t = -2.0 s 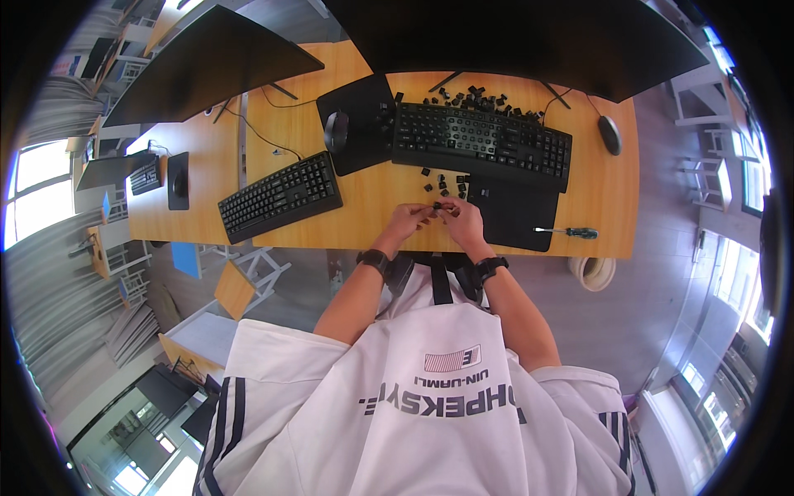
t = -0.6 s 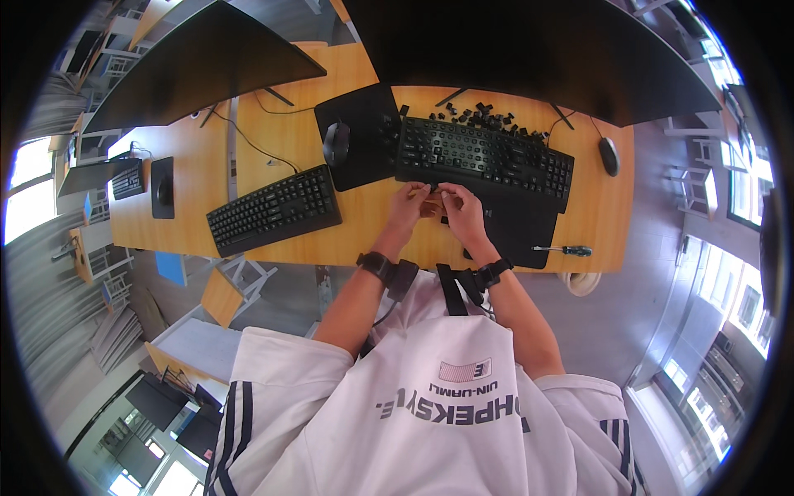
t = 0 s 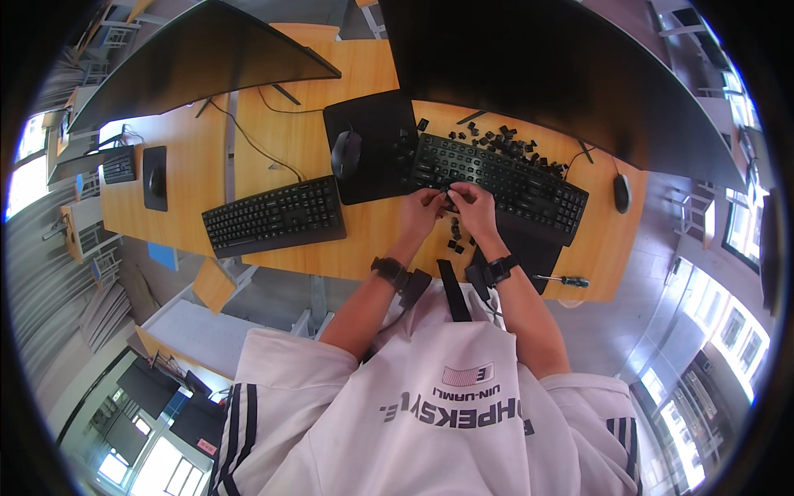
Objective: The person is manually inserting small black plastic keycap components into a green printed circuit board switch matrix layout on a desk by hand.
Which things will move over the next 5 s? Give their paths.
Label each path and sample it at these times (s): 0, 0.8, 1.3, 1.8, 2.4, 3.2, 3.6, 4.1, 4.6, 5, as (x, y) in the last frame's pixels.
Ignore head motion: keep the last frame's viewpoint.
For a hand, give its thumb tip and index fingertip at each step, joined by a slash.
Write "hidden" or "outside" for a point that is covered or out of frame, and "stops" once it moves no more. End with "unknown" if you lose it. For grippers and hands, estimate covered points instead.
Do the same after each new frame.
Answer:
small black keycap: hidden hidden hidden hidden (473, 251) (461, 251) (501, 309) (511, 326) (493, 322) (466, 315)
left hand: (441, 192)/(443, 193) (450, 182)/(441, 190) (445, 182)/(435, 190) (431, 211)/(424, 213) (437, 233)/(435, 231) (458, 250)/(459, 240) (494, 319)/(507, 297) (494, 328)/(504, 316) (487, 335)/(493, 319) (465, 327)/(465, 313)
right hand: (453, 190)/(453, 184) (458, 188)/(457, 182) (456, 180)/(456, 181) (475, 195)/(475, 192) (470, 251)/(471, 243) (468, 257)/(460, 255) (516, 308)/(511, 299) (521, 335)/(517, 319) (501, 326)/(502, 312) (472, 317)/(474, 308)

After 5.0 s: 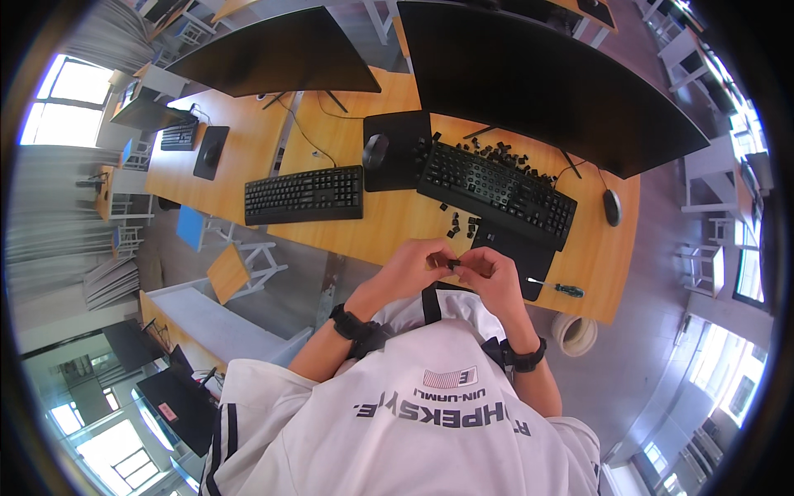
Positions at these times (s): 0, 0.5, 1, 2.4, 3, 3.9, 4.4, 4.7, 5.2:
small black keycap: (453, 264) (435, 250) hidden (426, 232) (424, 232) (418, 234) hidden hidden hidden
small black keycap: hidden hidden hidden hidden hidden (463, 231) (471, 200) stops
left hand: (451, 273)/(452, 260) (430, 261)/(432, 249) (425, 244)/(423, 236) (430, 234)/(428, 232) (430, 237)/(427, 233) (423, 234)/(426, 235) (446, 213)/(450, 219) (453, 202)/(454, 204) (467, 199)/(454, 198)
right hand: (459, 269)/(461, 262) (441, 252)/(446, 252) (484, 243)/(483, 242) (464, 223)/(466, 220) (495, 233)/(497, 227) (463, 233)/(470, 234) (471, 200)/(472, 197) (471, 190)/(471, 188) (474, 195)/(475, 195)

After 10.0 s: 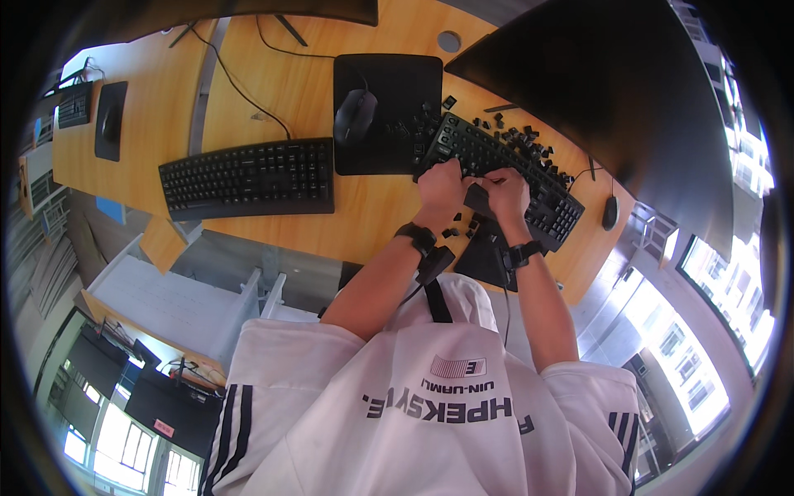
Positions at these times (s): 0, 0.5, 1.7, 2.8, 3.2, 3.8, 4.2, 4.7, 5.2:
small black keycap: hidden hidden (438, 209) (430, 253) (423, 260) (418, 256) hidden hidden hidden
small black keycap: hidden hidden hidden hidden (463, 231) (484, 245) (472, 259) hidden hidden
left hand: (474, 180)/(456, 177) (441, 201)/(431, 200) (436, 207)/(433, 215) (438, 240)/(431, 259) (433, 243)/(425, 265) (426, 241)/(432, 255) (464, 253)/(462, 266) (439, 233)/(448, 252) (435, 233)/(446, 241)
right hand: (481, 176)/(491, 176) (477, 242)/(484, 234) (472, 235)/(474, 227) (487, 233)/(494, 225) (462, 231)/(467, 223) (491, 246)/(483, 240) (477, 257)/(468, 261) (476, 228)/(480, 217) (472, 216)/(473, 205)

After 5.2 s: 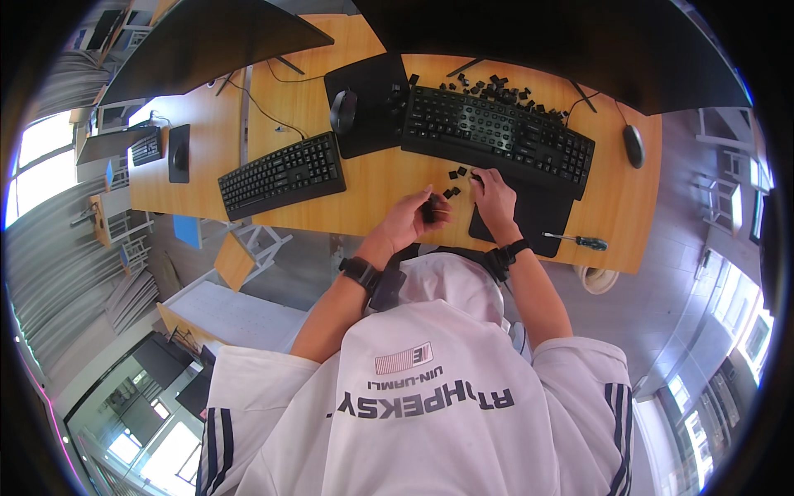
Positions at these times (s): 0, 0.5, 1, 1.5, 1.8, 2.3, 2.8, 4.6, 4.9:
small black keycap: hidden hidden (489, 188) (484, 182) (471, 186) (444, 213) (400, 247) (406, 224) (414, 214)
left hand: (427, 190)/(442, 199) (427, 183)/(435, 186) (444, 182)/(443, 172) (440, 181)/(439, 166) (443, 190)/(445, 190) (434, 212)/(439, 227) (407, 232)/(416, 244) (411, 232)/(406, 215) (415, 224)/(411, 208)
right hand: (478, 181)/(477, 170) (499, 191)/(483, 182) (477, 186)/(481, 184) (477, 184)/(482, 177) (469, 196)/(471, 179) (442, 226)/(448, 203) (396, 267)/(418, 253) (422, 220)/(413, 211) (430, 211)/(425, 203)

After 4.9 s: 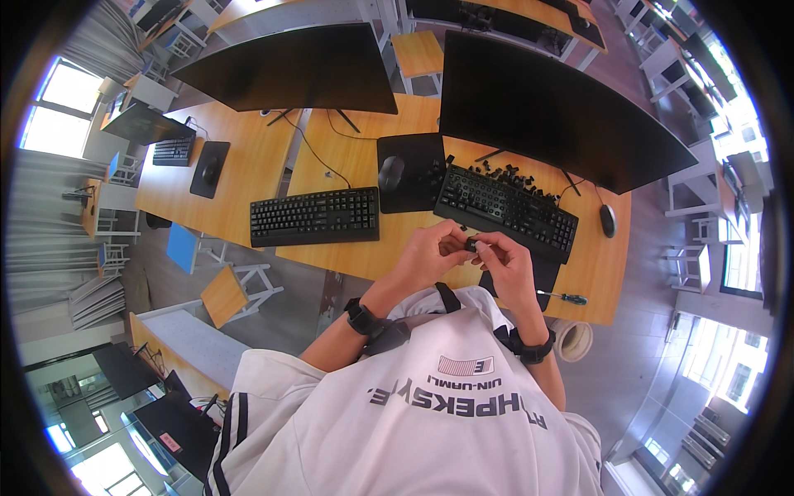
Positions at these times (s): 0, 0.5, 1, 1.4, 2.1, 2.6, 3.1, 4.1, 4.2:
small black keycap: (471, 244) (469, 253) (446, 245) (450, 245) hidden hidden (452, 242) stops
small black keycap: hidden hidden hidden (488, 265) (495, 253) (463, 234) (441, 239) stops
left hand: (469, 253)/(465, 243) (467, 262)/(464, 252) (445, 251)/(443, 242) (450, 250)/(450, 240) (490, 266)/(497, 249) (468, 254)/(464, 240) (440, 248)/(438, 237) (442, 267)/(441, 259) (439, 266)/(437, 258)
right hand: (481, 245)/(475, 241) (482, 257)/(473, 258) (485, 271)/(493, 262) (488, 266)/(490, 263) (509, 248)/(487, 260) (496, 245)/(483, 259) (471, 257)/(476, 254) (463, 267)/(470, 263) (463, 267)/(471, 261)

